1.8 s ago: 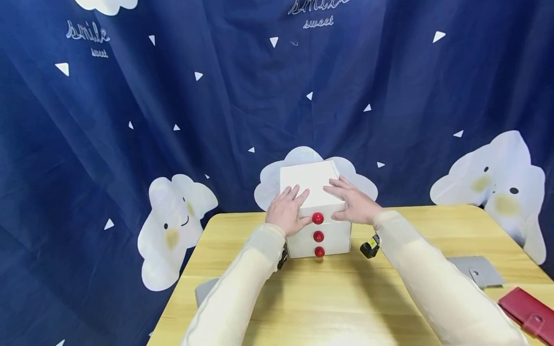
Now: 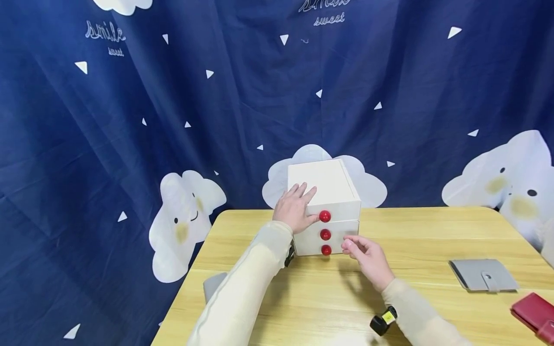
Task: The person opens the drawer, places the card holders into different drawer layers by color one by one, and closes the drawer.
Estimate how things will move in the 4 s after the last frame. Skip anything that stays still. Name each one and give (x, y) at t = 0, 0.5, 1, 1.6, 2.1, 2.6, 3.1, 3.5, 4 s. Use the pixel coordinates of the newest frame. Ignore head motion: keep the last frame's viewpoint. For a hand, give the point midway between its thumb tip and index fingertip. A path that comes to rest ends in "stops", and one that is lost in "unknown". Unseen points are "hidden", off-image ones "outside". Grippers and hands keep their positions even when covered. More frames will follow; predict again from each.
white drawer with red knob: (325, 232) (325, 232) (325, 230) (325, 231) (326, 232) (327, 238) (329, 241) (330, 244) (331, 247)
right hand: (344, 240) (331, 242) (322, 239) (321, 236) (320, 238) (323, 246) (325, 256) (326, 260) (329, 268)

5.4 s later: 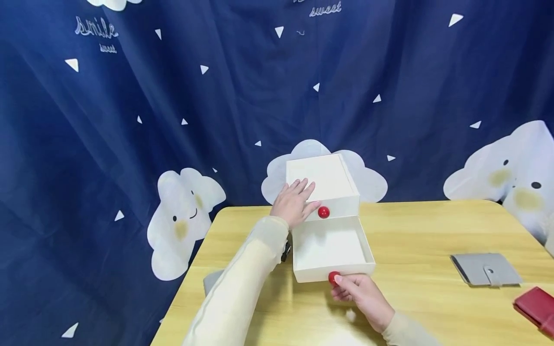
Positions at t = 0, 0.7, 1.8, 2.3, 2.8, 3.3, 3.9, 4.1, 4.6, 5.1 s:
gray card holder with snap strap: (486, 269) (486, 269) (486, 269) (486, 269) (486, 269) (476, 273) (476, 271) (469, 271) (442, 269) (425, 268)
right hand: (331, 285) (331, 285) (381, 276) (433, 254) (474, 252) (471, 267) (471, 271) (464, 269) (436, 267) (420, 267)

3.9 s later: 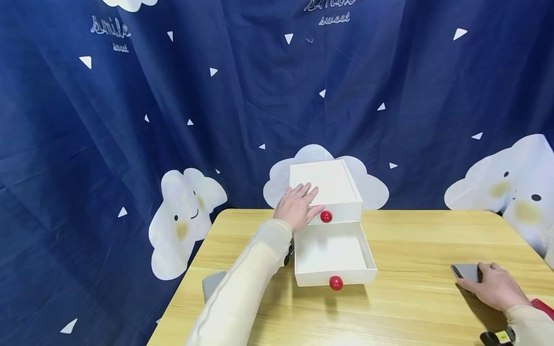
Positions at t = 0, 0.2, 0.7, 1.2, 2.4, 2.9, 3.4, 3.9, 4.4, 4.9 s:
gray card holder with snap strap: (475, 275) (468, 275) (443, 273) (426, 271) (413, 268) (419, 271) (417, 271) (415, 272) (418, 274) (426, 279)
right hand: (470, 275) (463, 273) (436, 271) (420, 270) (408, 264) (428, 258) (419, 266) (411, 272) (413, 272) (419, 274)

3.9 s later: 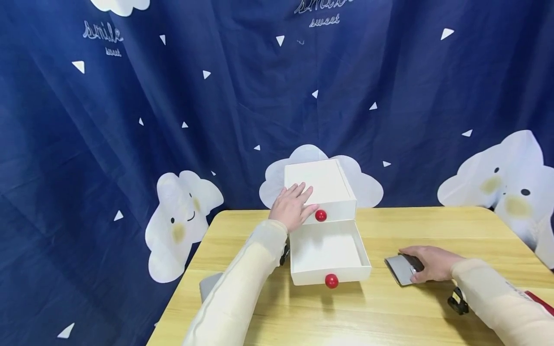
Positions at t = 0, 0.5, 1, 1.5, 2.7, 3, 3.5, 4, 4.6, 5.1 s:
gray card holder with snap strap: (409, 268) (412, 271) (419, 275) (423, 277) (416, 286) (412, 279) (404, 264) (400, 249) (387, 238) (375, 239)
right hand: (405, 268) (407, 269) (412, 270) (417, 271) (417, 280) (411, 273) (406, 259) (407, 245) (392, 235) (379, 236)

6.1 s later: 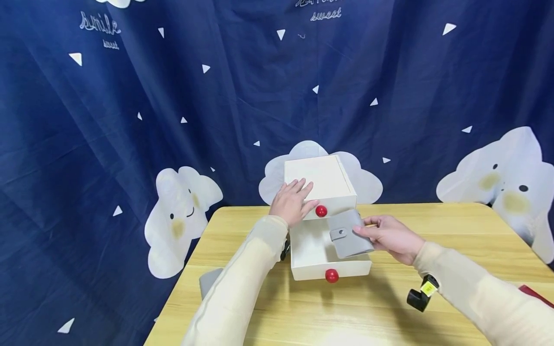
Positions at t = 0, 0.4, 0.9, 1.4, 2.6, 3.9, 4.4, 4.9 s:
gray card holder with snap strap: (350, 234) (341, 238) (330, 239) (320, 242) (308, 237) stops
right hand: (354, 230) (345, 234) (333, 235) (322, 239) (312, 232) (314, 235) (313, 235) (318, 236)

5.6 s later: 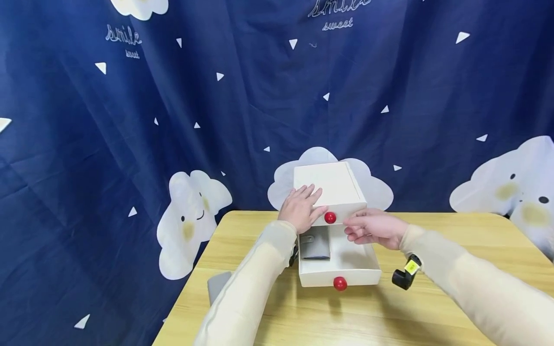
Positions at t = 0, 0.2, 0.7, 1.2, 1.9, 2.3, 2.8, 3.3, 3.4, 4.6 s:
right hand: (344, 226) (348, 217) (355, 194) (353, 183) (342, 190) (336, 190) (333, 189) stops

